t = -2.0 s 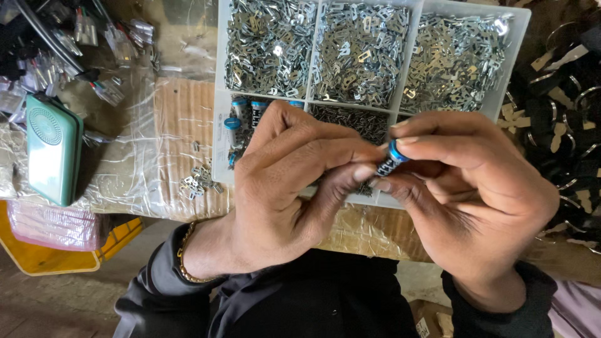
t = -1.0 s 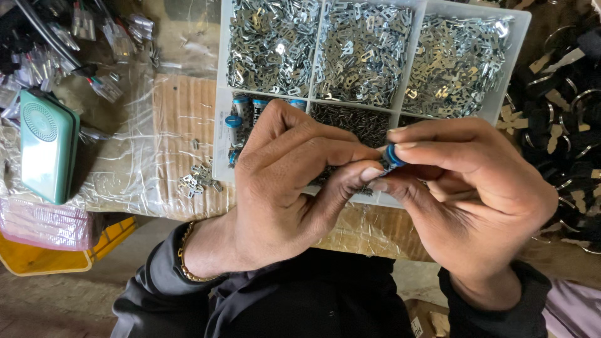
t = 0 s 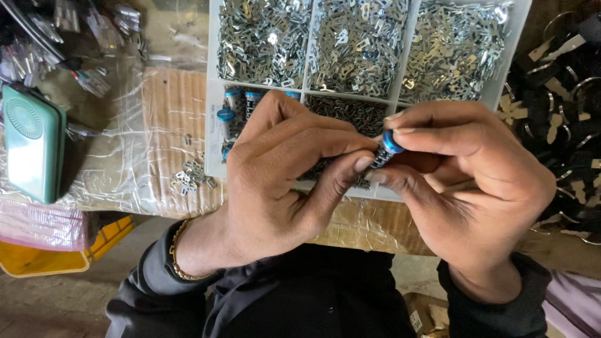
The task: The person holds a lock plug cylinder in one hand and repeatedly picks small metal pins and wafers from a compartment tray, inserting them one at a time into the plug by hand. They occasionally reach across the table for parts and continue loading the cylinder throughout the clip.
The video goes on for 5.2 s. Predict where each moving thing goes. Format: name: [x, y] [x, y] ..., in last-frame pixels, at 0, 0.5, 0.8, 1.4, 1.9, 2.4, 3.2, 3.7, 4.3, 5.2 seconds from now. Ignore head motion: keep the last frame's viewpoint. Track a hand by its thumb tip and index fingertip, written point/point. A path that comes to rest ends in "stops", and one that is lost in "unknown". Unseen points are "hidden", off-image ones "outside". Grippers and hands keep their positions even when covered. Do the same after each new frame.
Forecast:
blue-capped lock plug cylinder: [386, 149] [402, 129] [396, 134] [389, 148] [385, 147] [385, 145] [390, 143] [377, 150] [400, 133] [398, 138]
left hand: [364, 161]/[361, 145] [370, 137]/[347, 127] [356, 150]/[342, 141] [361, 165]/[352, 148] [358, 161]/[351, 151] [385, 161]/[363, 139] [356, 155]/[359, 150] [347, 165]/[349, 167] [360, 140]/[344, 134] [360, 141]/[348, 129]
right hand: [389, 155]/[406, 129] [395, 147]/[419, 103] [393, 147]/[414, 110] [390, 158]/[412, 132] [396, 155]/[406, 130] [386, 142]/[395, 120] [395, 150]/[411, 121] [384, 159]/[394, 146] [394, 150]/[423, 110] [394, 150]/[418, 121]

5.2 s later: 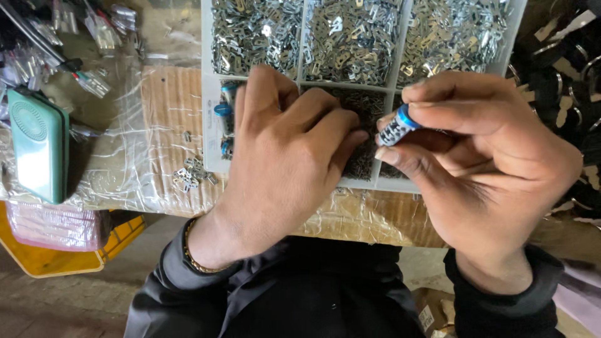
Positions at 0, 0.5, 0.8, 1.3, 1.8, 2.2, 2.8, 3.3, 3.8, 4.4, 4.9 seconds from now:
blue-capped lock plug cylinder: [397, 127] [391, 136] [385, 141] [519, 274] [413, 284] [464, 277] [501, 242] [427, 301] [365, 269] [379, 278] [377, 297]
left hand: [359, 132]/[346, 120] [363, 152]/[360, 136] [359, 154]/[358, 141] [347, 188]/[353, 183] outside [318, 289]/[327, 283] [352, 232]/[367, 231] [383, 242]/[397, 208] [353, 273]/[358, 268] [341, 257]/[338, 231] [324, 252]/[330, 237]
right hand: [394, 139]/[417, 108] [394, 145]/[415, 121] [393, 147]/[411, 127] [499, 280]/[553, 249] [397, 295]/[427, 278] [450, 292]/[486, 279] [477, 254]/[526, 240] [411, 316]/[441, 294] [359, 285]/[370, 257] [369, 292]/[385, 265] [379, 306]/[389, 275]

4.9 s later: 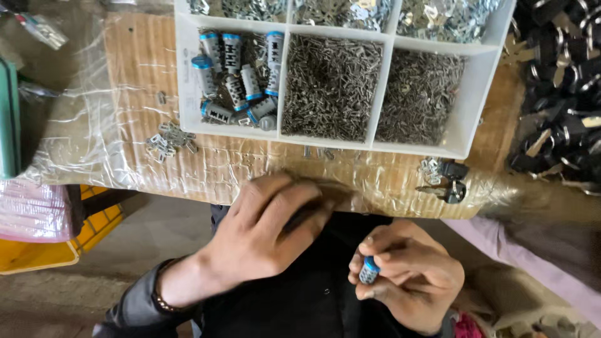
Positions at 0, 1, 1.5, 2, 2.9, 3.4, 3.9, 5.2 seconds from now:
blue-capped lock plug cylinder: [369, 270] [300, 237] [284, 247] [319, 247] [321, 272] [364, 245] hidden [360, 264]
left hand: [315, 227]/[320, 211] [281, 239]/[269, 232] [240, 210]/[221, 187] [269, 235]/[272, 240] [308, 276]/[312, 267] [301, 225]/[308, 216] [328, 274]/[345, 262] [352, 287]/[364, 272]
right hand: [371, 280]/[381, 248] [302, 247]/[307, 223] [282, 264]/[284, 234] [320, 267]/[328, 233] [325, 282]/[322, 261] [359, 258]/[371, 228] [347, 285]/[352, 256] [366, 288]/[368, 260]

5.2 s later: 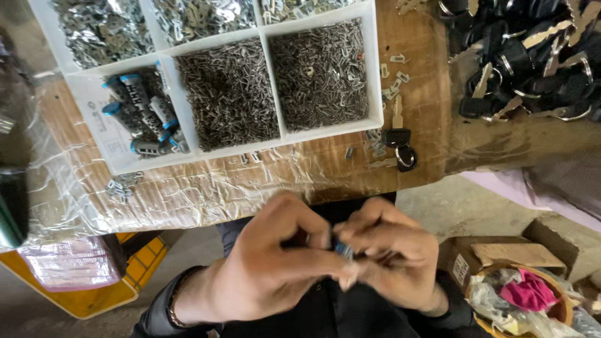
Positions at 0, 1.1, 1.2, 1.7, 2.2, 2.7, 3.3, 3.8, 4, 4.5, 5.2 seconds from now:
blue-capped lock plug cylinder: [344, 251] [318, 236] [318, 235] [464, 223] [342, 232] [302, 234] [298, 242] [184, 126] hidden hidden hidden
pair of black-headed keys on a ring: [399, 146] [399, 146] [399, 146] [395, 139] [270, 239] [235, 243] [231, 248] hidden hidden hidden hidden
left hand: [332, 277]/[333, 261] [305, 247]/[295, 246] [299, 259]/[297, 251] [375, 184]/[403, 155] [289, 272]/[258, 263] [258, 256]/[224, 263] [244, 260]/[230, 255] [134, 151]/[108, 125] [148, 136]/[170, 105] [190, 128]/[178, 108] [157, 127]/[152, 99]
right hand: [355, 273]/[350, 246] [324, 254]/[323, 222] [319, 250]/[321, 223] [471, 238]/[473, 218] [356, 235]/[351, 220] [319, 236]/[307, 216] [309, 241]/[302, 226] [311, 289]/[310, 187] [324, 215]/[318, 151] [243, 89]/[217, 53] [271, 91]/[248, 44]

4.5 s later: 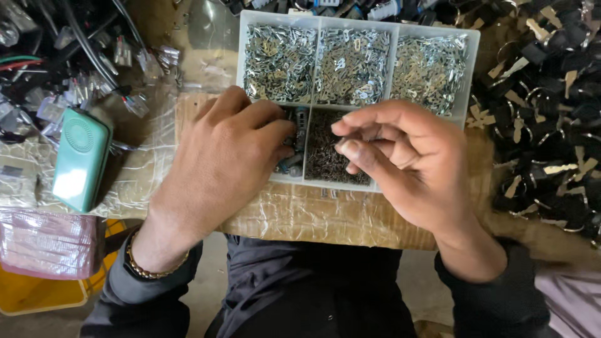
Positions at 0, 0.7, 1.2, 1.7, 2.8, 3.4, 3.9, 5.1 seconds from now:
blue-capped lock plug cylinder: [246, 135] [243, 136] [360, 154] [380, 137] [383, 137] [376, 150] [387, 131] [377, 148]
left hand: [280, 155]/[277, 138] [265, 149]/[270, 128] [345, 171]/[348, 159] [343, 157]/[338, 145] [362, 150]/[358, 137] [365, 150]/[357, 139] [352, 147]/[341, 139] [362, 154]/[352, 141]
right hand: [355, 143]/[352, 116] [375, 151]/[373, 117] [380, 152]/[378, 122] [377, 149]/[387, 114] [384, 149]/[395, 121] [383, 156]/[387, 142] [383, 147]/[397, 115] [384, 154]/[388, 133]

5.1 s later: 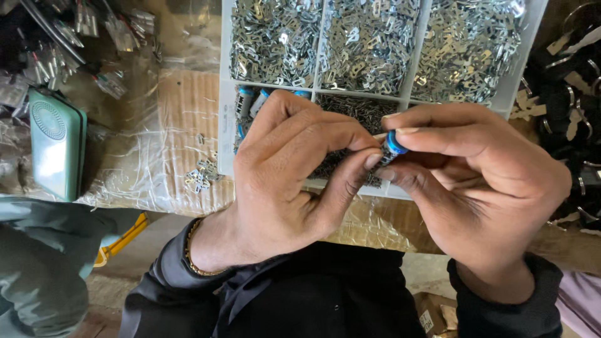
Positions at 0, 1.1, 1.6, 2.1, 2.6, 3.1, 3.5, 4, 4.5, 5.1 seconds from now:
blue-capped lock plug cylinder: [392, 148] [394, 146] [403, 132] [392, 144] [403, 134] [393, 150] [390, 157] [398, 137] [396, 143] [399, 148]
left hand: [373, 153]/[361, 140] [377, 161]/[364, 146] [365, 149]/[364, 137] [362, 160]/[362, 153] [383, 157]/[371, 140] [374, 164]/[366, 148] [370, 171]/[365, 158] [361, 159]/[363, 141] [370, 162]/[362, 140] [366, 158]/[351, 144]
right hand: [400, 154]/[407, 128] [395, 151]/[407, 123] [402, 144]/[424, 106] [400, 148]/[407, 129] [402, 145]/[424, 111] [395, 155]/[412, 136] [386, 159]/[408, 145] [401, 146]/[419, 117] [395, 148]/[419, 120] [397, 153]/[421, 130]

